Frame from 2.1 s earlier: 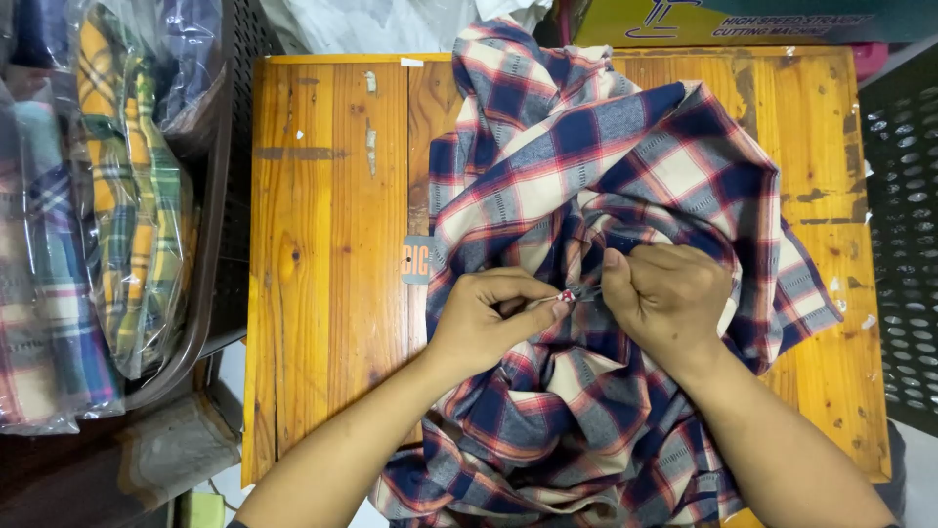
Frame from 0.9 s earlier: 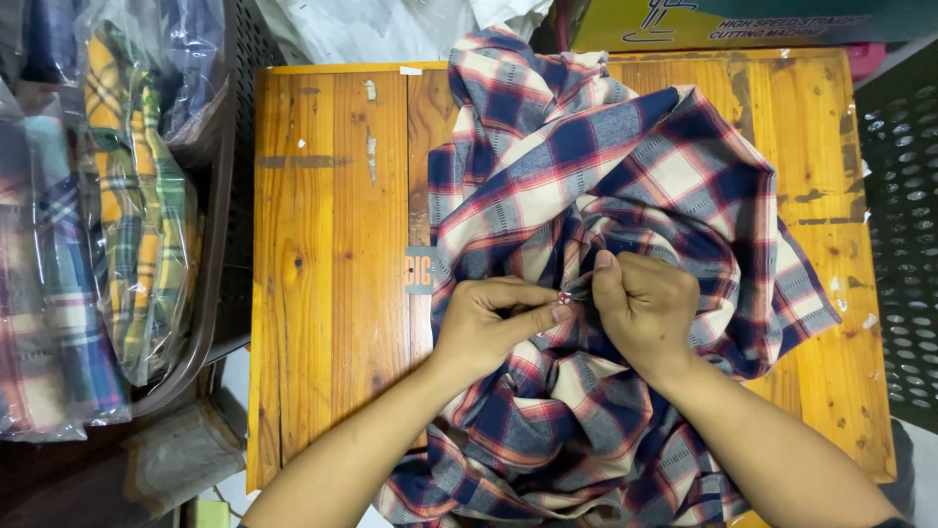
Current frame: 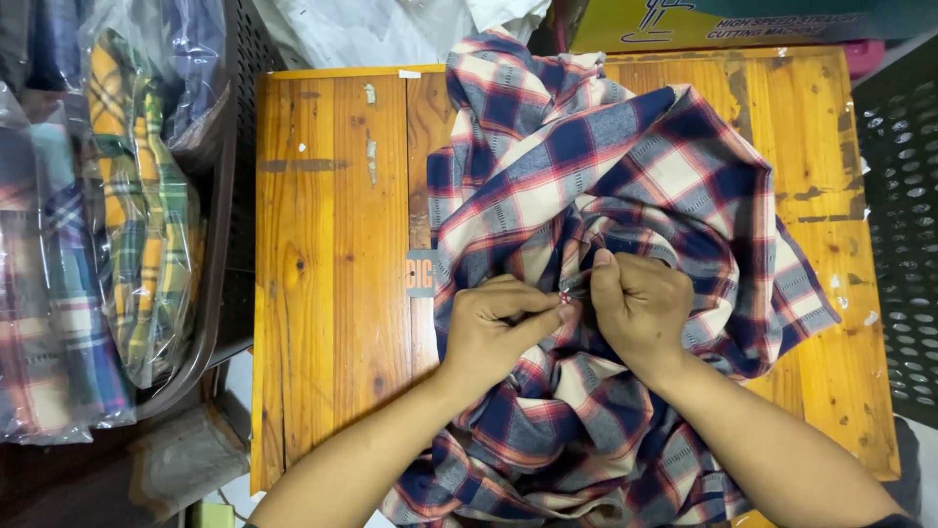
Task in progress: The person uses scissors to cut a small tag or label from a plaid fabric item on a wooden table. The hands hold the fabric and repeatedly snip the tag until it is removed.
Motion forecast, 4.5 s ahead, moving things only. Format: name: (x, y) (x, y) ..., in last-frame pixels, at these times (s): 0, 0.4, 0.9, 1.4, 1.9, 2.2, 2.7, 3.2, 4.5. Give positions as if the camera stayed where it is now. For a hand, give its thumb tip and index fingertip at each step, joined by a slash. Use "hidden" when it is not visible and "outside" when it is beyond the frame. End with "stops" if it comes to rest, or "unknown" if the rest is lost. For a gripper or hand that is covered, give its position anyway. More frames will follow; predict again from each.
black thread snips: (583, 286) (583, 287) (580, 292) (577, 292) (577, 293) (590, 301) (612, 315) (698, 250) (629, 294)
left hand: (572, 314)/(564, 303) (567, 311)/(563, 306) (563, 310)/(565, 319) (560, 305)/(563, 317) (561, 307)/(558, 316) (547, 303)/(549, 294) (555, 302)/(558, 297) (551, 301)/(559, 298) (542, 300)/(553, 302)
right hand: (609, 249)/(618, 314) (603, 251)/(624, 315) (598, 254)/(622, 318) (597, 254)/(623, 319) (600, 259)/(626, 320) (587, 277)/(589, 297) (572, 292)/(566, 287) (649, 220)/(652, 226) (573, 296)/(568, 296)

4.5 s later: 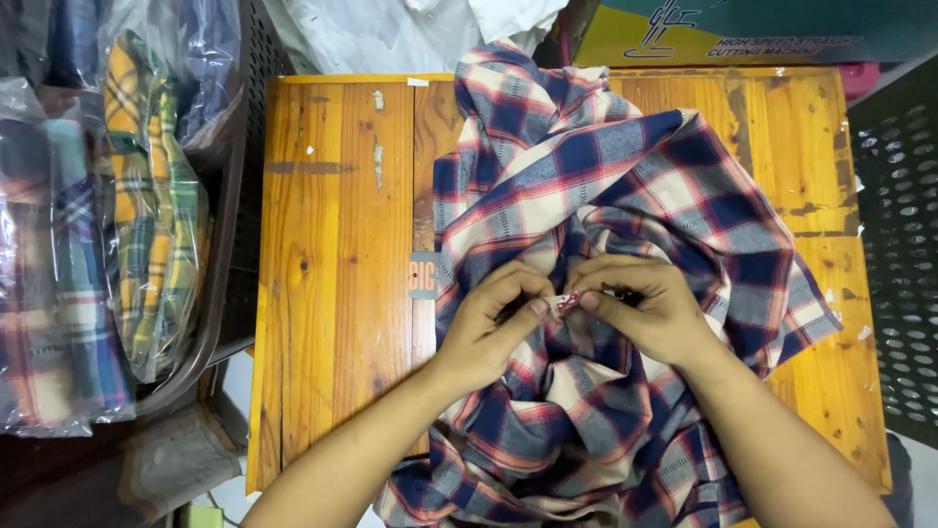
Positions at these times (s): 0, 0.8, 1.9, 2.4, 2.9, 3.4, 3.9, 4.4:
black thread snips: (629, 296) hidden (612, 382) (589, 385) stops
left hand: (545, 300)/(555, 303) (556, 312)/(557, 300) (554, 311)/(555, 303) (562, 318)/(563, 308) stops
right hand: (575, 297)/(569, 297) (641, 285)/(596, 263) (613, 336)/(573, 366) (590, 339)/(566, 367) stops

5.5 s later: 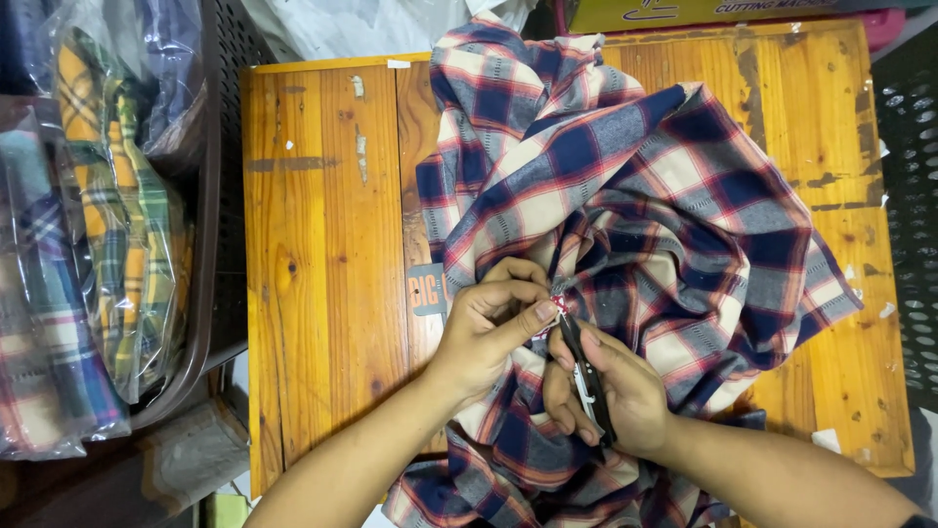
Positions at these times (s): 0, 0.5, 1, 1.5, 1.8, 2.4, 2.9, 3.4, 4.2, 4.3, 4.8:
left hand: (553, 307)/(555, 307) (554, 310)/(555, 307) (550, 308)/(553, 304) (545, 304)/(553, 306) (541, 302)/(543, 307) (541, 297)/(545, 305) (537, 296)/(538, 311) (534, 294)/(533, 313) (540, 303)/(541, 315) stops
right hand: (587, 330)/(567, 369) (580, 329)/(567, 367) (580, 327)/(566, 365) (576, 327)/(569, 365) (578, 325)/(564, 363) (566, 324)/(567, 359) (576, 314)/(555, 362) (577, 317)/(553, 361) (565, 319)/(564, 357) stops

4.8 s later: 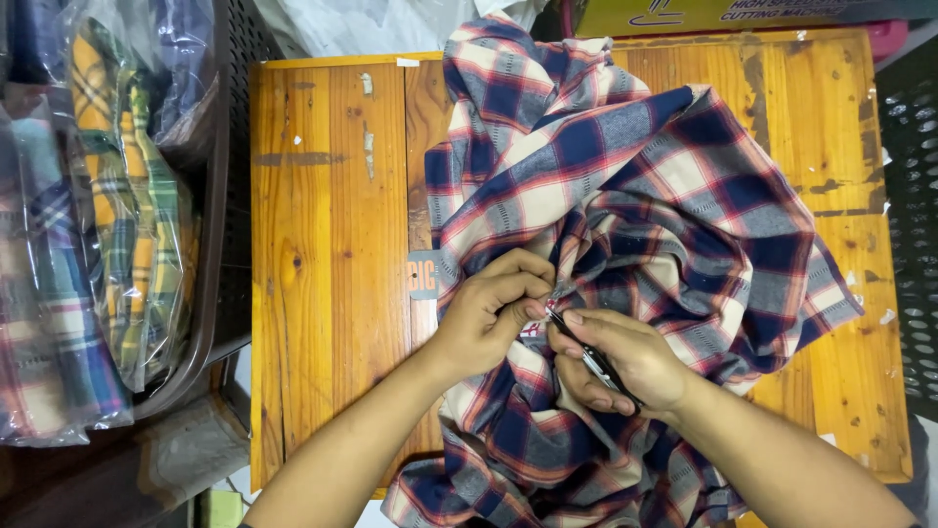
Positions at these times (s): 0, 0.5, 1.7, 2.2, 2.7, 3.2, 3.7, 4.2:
black thread snips: (594, 361) (595, 356) (629, 296) hidden hidden hidden hidden (624, 278)
left hand: (548, 300)/(551, 313) (551, 305)/(547, 316) (567, 317)/(550, 288) (553, 299)/(555, 297) (552, 299)/(552, 294) (545, 297)/(549, 295) (549, 301)/(551, 284) (558, 301)/(567, 292)
right hand: (572, 312)/(573, 352) (572, 310)/(573, 349) (575, 292)/(581, 287) (568, 293)/(571, 290) (565, 293)/(569, 287) (565, 295)/(561, 293) (575, 288)/(579, 280) (664, 295)/(592, 250)

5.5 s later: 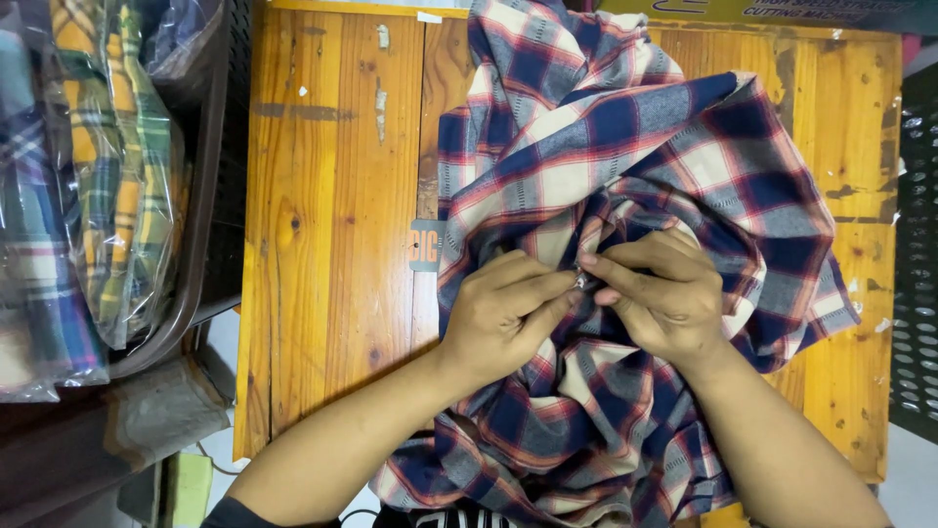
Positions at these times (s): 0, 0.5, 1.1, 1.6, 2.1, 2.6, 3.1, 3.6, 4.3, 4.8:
black thread snips: hidden hidden hidden hidden hidden hidden hidden hidden (863, 235) (803, 255)
left hand: (574, 288)/(582, 283) (571, 288)/(583, 282) (575, 287)/(582, 284) (572, 287)/(582, 284) (571, 285)/(583, 282) (564, 285)/(579, 282) (564, 285)/(576, 285) (568, 285)/(580, 286) (581, 282)/(582, 279) (552, 260)/(569, 269)
right hand: (595, 291)/(580, 260) (597, 289)/(580, 264) (599, 286)/(581, 267) (594, 278)/(580, 266) (592, 281)/(581, 266) (593, 276)/(582, 264) (588, 279)/(581, 267) (590, 279)/(580, 267) (907, 199)/(850, 234) (768, 208)/(761, 195)

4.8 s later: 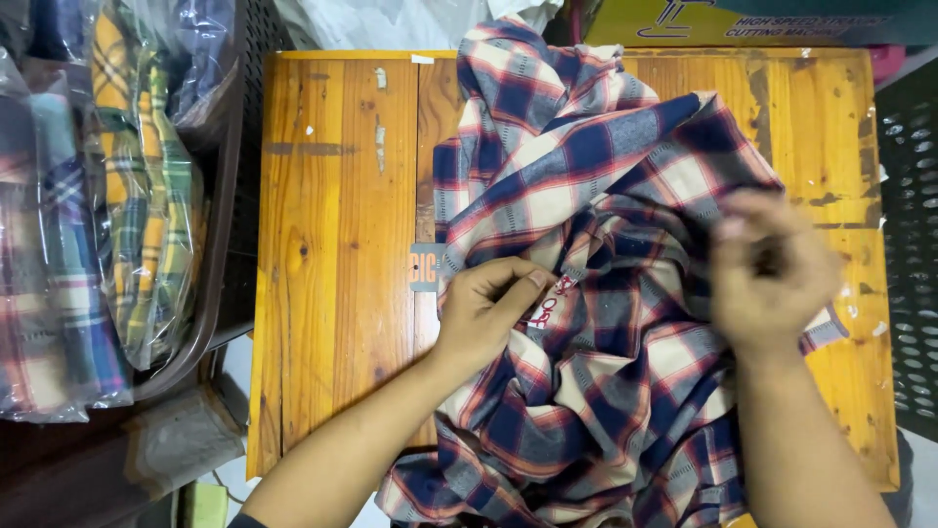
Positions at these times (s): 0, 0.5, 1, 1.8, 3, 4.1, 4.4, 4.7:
navy, red and cream plaid shirt: (596, 285) (595, 281) (587, 272) stops
black thread snips: (769, 260) (617, 306) (626, 281) (629, 275) (628, 279) hidden hidden hidden
left hand: (538, 274)/(555, 282) (563, 302)/(563, 291) (556, 293)/(560, 286) stops
right hand: (733, 218)/(727, 206) (569, 295)/(564, 284) (584, 294)/(576, 266) (585, 283)/(578, 262) (577, 285)/(575, 265) (570, 282)/(565, 271) stops

